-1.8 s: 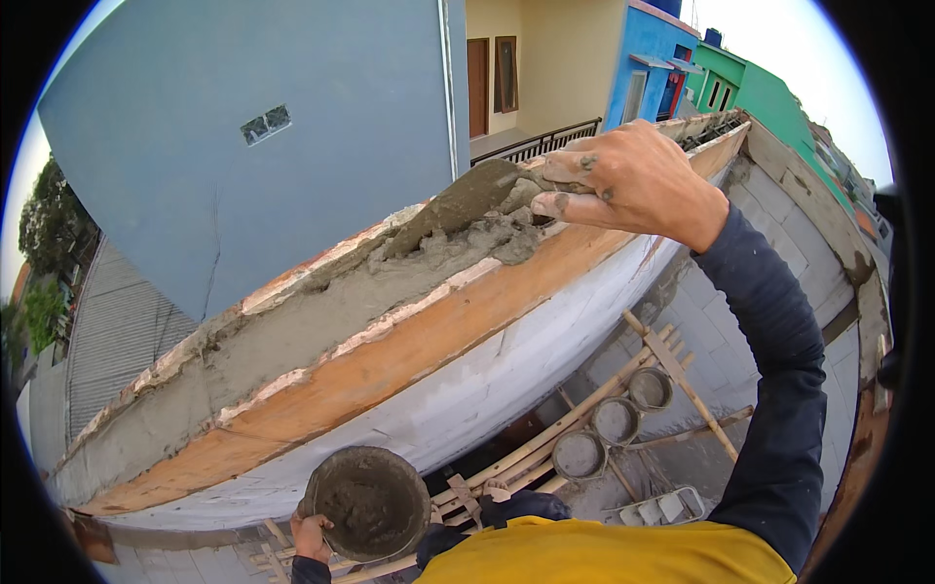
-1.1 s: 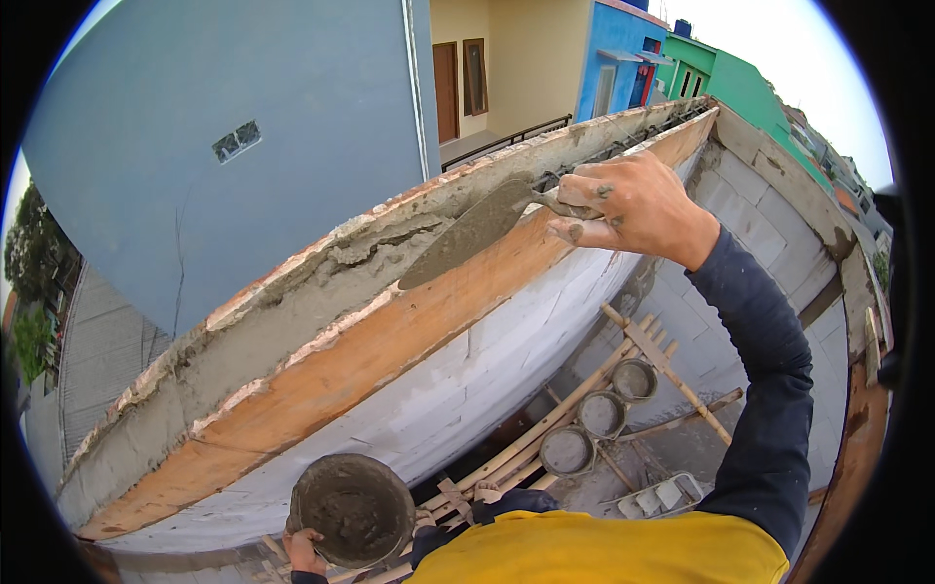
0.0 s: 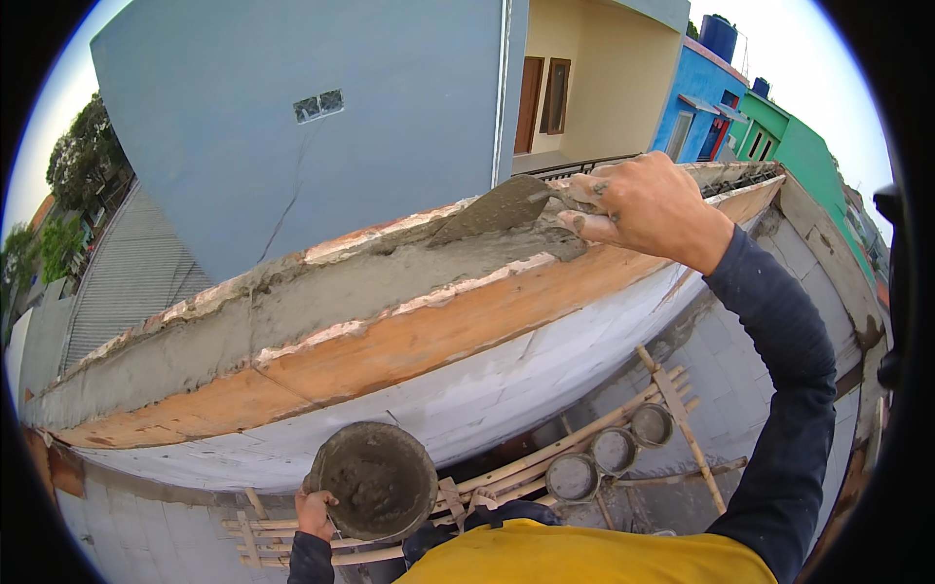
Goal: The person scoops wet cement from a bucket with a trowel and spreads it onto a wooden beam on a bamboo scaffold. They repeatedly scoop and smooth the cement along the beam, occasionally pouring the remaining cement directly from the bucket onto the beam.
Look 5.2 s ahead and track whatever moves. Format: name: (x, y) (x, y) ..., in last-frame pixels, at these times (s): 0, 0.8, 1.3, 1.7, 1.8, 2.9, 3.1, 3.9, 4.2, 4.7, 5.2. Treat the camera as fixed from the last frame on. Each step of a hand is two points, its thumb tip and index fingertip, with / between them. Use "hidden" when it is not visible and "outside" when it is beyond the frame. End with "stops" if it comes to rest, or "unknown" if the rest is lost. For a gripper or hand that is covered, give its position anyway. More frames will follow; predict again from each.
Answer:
pointed steel trowel with wooden handle: (519, 200) (616, 268) (467, 330) (331, 372) (361, 342) (214, 410) (168, 409) (511, 275) (637, 234) (501, 500) (526, 497)
cement-coated bucket with wire handle: (373, 480) (377, 484) (372, 482) (364, 481) (365, 481) (381, 479) (384, 480) (370, 477) (380, 477) (456, 473) (484, 512)
left hand: (329, 495)/(326, 474) (336, 493)/(334, 471) (335, 481)/(338, 459) (330, 477)/(335, 457) (332, 478)/(339, 460) (350, 481)/(352, 457) (355, 481)/(358, 454) (336, 478)/(344, 455) (346, 480)/(351, 455) (404, 462)/(423, 440) (441, 492)/(469, 459)
right hand: (572, 220)/(593, 195) (640, 234)/(680, 282) (476, 308)/(538, 380) (319, 388)/(413, 401) (352, 368)/(445, 350) (187, 411)/(252, 476) (144, 451)/(200, 443) (562, 289)/(615, 283) (677, 235)/(698, 234) (506, 555)/(531, 532) (505, 524)/(521, 521)

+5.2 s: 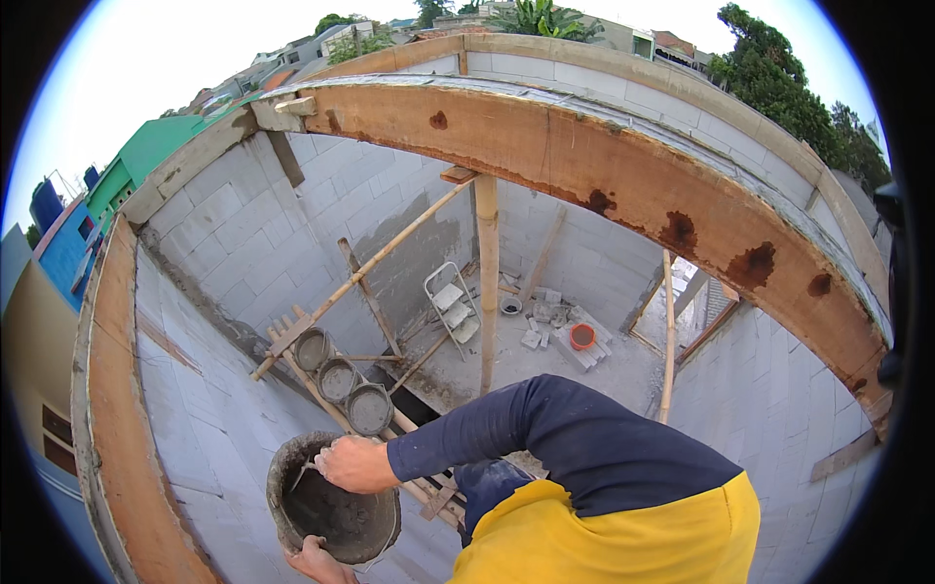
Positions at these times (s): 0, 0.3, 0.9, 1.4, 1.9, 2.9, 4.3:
pointed steel trowel with wooden handle: (307, 469) (358, 470) (406, 470) (446, 468) (674, 346) (747, 164) (727, 156)
cement-coated bucket with wire handle: (335, 499) (349, 476) (377, 451) (408, 459) (480, 446) (427, 404) (434, 406)
left hand: (323, 540)/(291, 525) (331, 515)/(304, 494) (346, 491)/(330, 466) (369, 500)/(352, 474) (413, 484)/(410, 482) (379, 434)/(379, 415) (390, 439)/(384, 412)
right hand: (342, 476)/(334, 464) (383, 480)/(389, 473) (422, 480)/(438, 479) (476, 475)/(488, 476) (719, 345)/(688, 365) (762, 164)/(777, 188) (751, 184)/(766, 178)

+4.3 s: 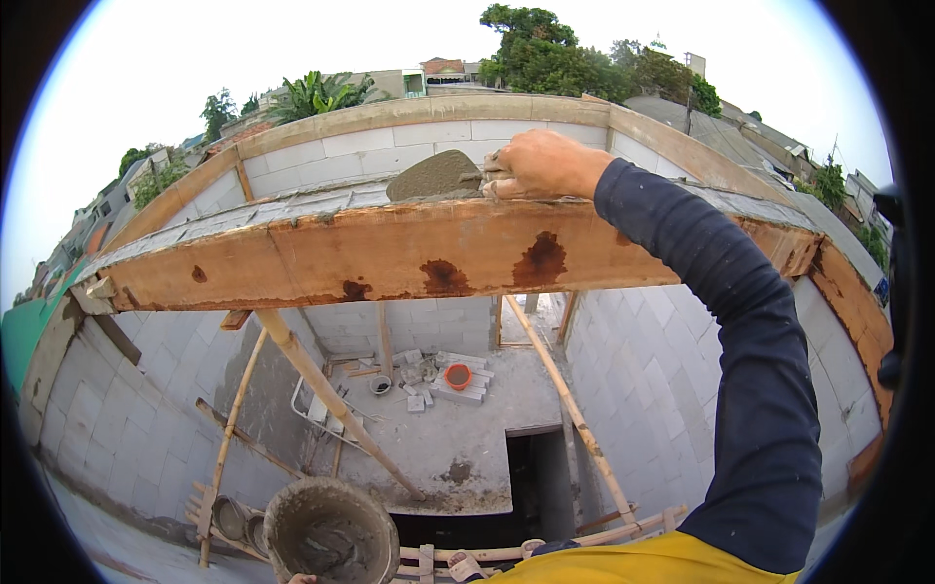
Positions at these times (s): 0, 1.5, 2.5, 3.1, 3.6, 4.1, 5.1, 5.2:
pointed steel trowel with wooden handle: (460, 175) (458, 184) (504, 177) (619, 185) (680, 186) (658, 208) (366, 444) (365, 441)
cement-coated bucket with wire handle: (330, 534) (340, 524) (314, 506) (318, 498) (331, 481) (356, 499) (354, 487) (354, 487)
left hand: (313, 579)/(295, 558) (320, 565)/(313, 556) (289, 541)/(287, 536) (290, 545)/(286, 540) (303, 555)/(295, 545) (323, 545)/(311, 529) (328, 507)/(311, 472) (331, 506)/(315, 470)
right hand: (495, 188)/(515, 169) (454, 176)/(482, 198) (514, 173)/(552, 181) (629, 187)/(662, 202) (694, 181)/(713, 200) (686, 243)/(687, 247) (410, 468)/(404, 456) (407, 467)/(403, 457)

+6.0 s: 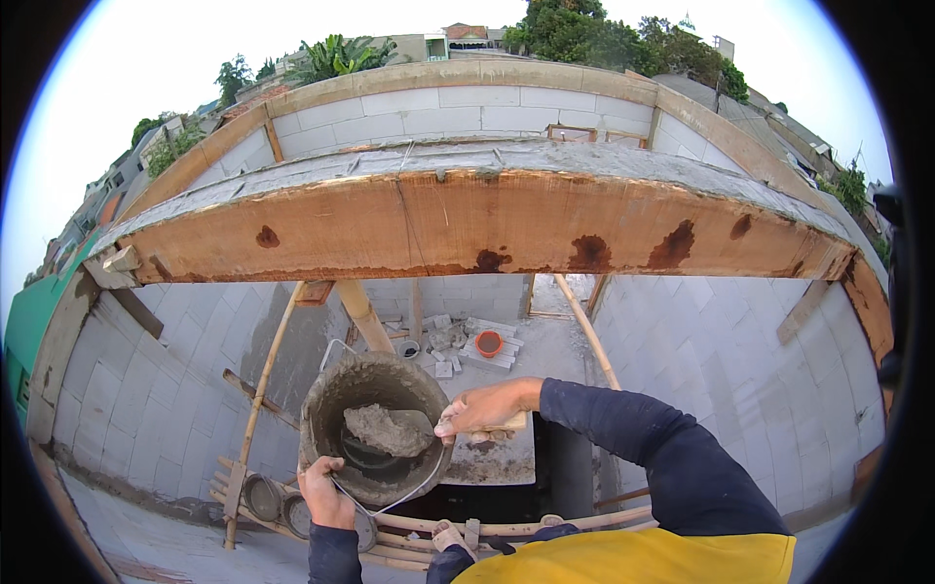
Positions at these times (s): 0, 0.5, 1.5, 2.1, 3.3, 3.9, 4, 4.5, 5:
pointed steel trowel with wooden handle: (421, 432) (475, 145) (504, 151) (472, 143) (536, 149) (366, 343) (314, 396) (289, 392) (295, 375)
cement-coated bucket with wire handle: (375, 429) (328, 461) (319, 471) (319, 470) (304, 469) (297, 431) (299, 424) (282, 422) (279, 422)
left hand: (332, 463)/(331, 457) (293, 497)/(293, 491) (290, 503)/(288, 499) (291, 503)/(289, 499) (275, 504)/(271, 500) (267, 471)/(255, 445) (267, 462)/(254, 436) (254, 456)/(238, 426) (266, 454)/(245, 426)
right hand: (439, 431)/(454, 443) (506, 137)/(505, 170) (522, 132)/(548, 153) (488, 125)/(522, 144) (555, 137)/(575, 150) (433, 377)/(432, 346) (372, 418)/(360, 389) (353, 417)/(313, 391) (344, 403)/(323, 374)

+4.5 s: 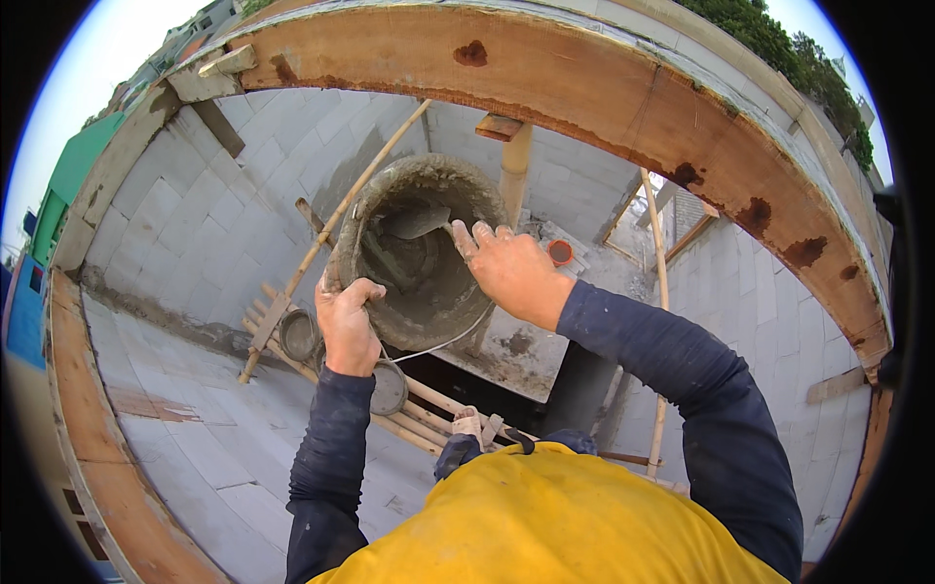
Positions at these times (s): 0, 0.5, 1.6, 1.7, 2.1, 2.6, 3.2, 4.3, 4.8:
pointed steel trowel with wooden handle: (434, 222) (453, 204) (451, 278) (439, 267) (464, 205) (459, 247) (447, 220) (470, 249) (485, 310)
cement-coated bucket with wire handle: (421, 253) (413, 252) (438, 246) (439, 247) (452, 255) (445, 254) (433, 250) (447, 252) (473, 276)
left hand: (369, 286)/(360, 245) (383, 286)/(366, 248) (383, 268)/(377, 254) (381, 268)/(375, 255) (396, 260)/(394, 243) (390, 253)/(387, 233) (390, 262)/(381, 237) (404, 264)/(390, 232) (455, 298)/(453, 244)
right hand: (499, 269)/(466, 228) (501, 251)/(485, 213) (460, 297)/(470, 326) (454, 295)/(462, 325) (489, 260)/(488, 251) (493, 283)/(485, 259) (483, 270)/(471, 233) (513, 286)/(498, 251) (487, 315)/(491, 329)

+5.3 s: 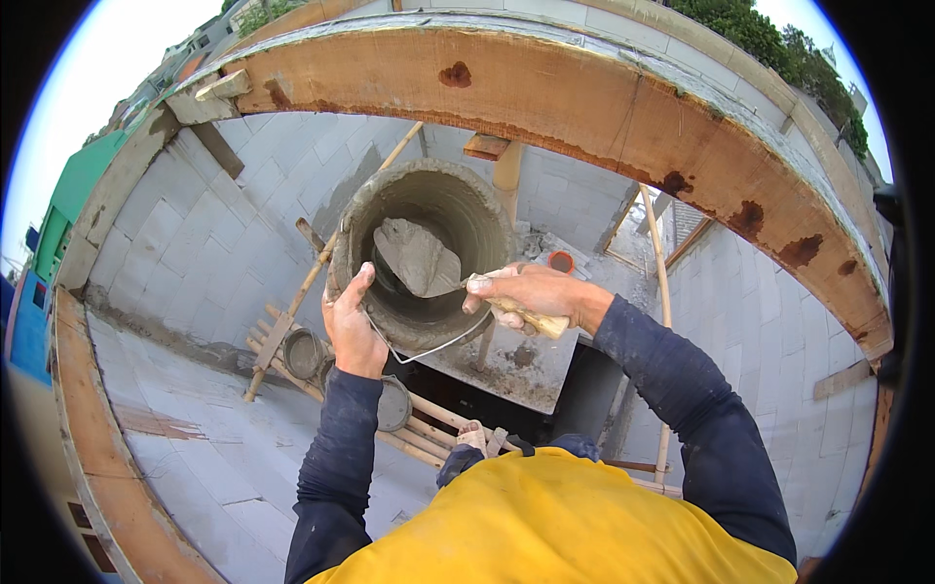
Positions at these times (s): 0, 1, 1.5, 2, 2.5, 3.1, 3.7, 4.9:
pointed steel trowel with wooden handle: (450, 280) (436, 217) (495, 231) (466, 312) (505, 246) outside (681, 76) (759, 108)
cement-coated bucket with wire handle: (424, 255) (439, 244) (465, 252) (478, 278) (406, 277) (361, 347) (350, 355) (356, 353)
left hand: (367, 272)/(360, 252) (390, 248)/(385, 220) (443, 263)/(435, 216) (442, 284)/(437, 244) (344, 295)/(350, 285) (323, 362)/(323, 351) (318, 362)/(323, 356) (323, 373)/(318, 360)
right hand: (472, 286)/(475, 315) (500, 251)/(467, 214) (509, 276)/(512, 268) (468, 327)/(477, 346) (538, 248)/(532, 278) (619, 11)/(645, 20) (676, 54)/(681, 88) (759, 104)/(772, 132)

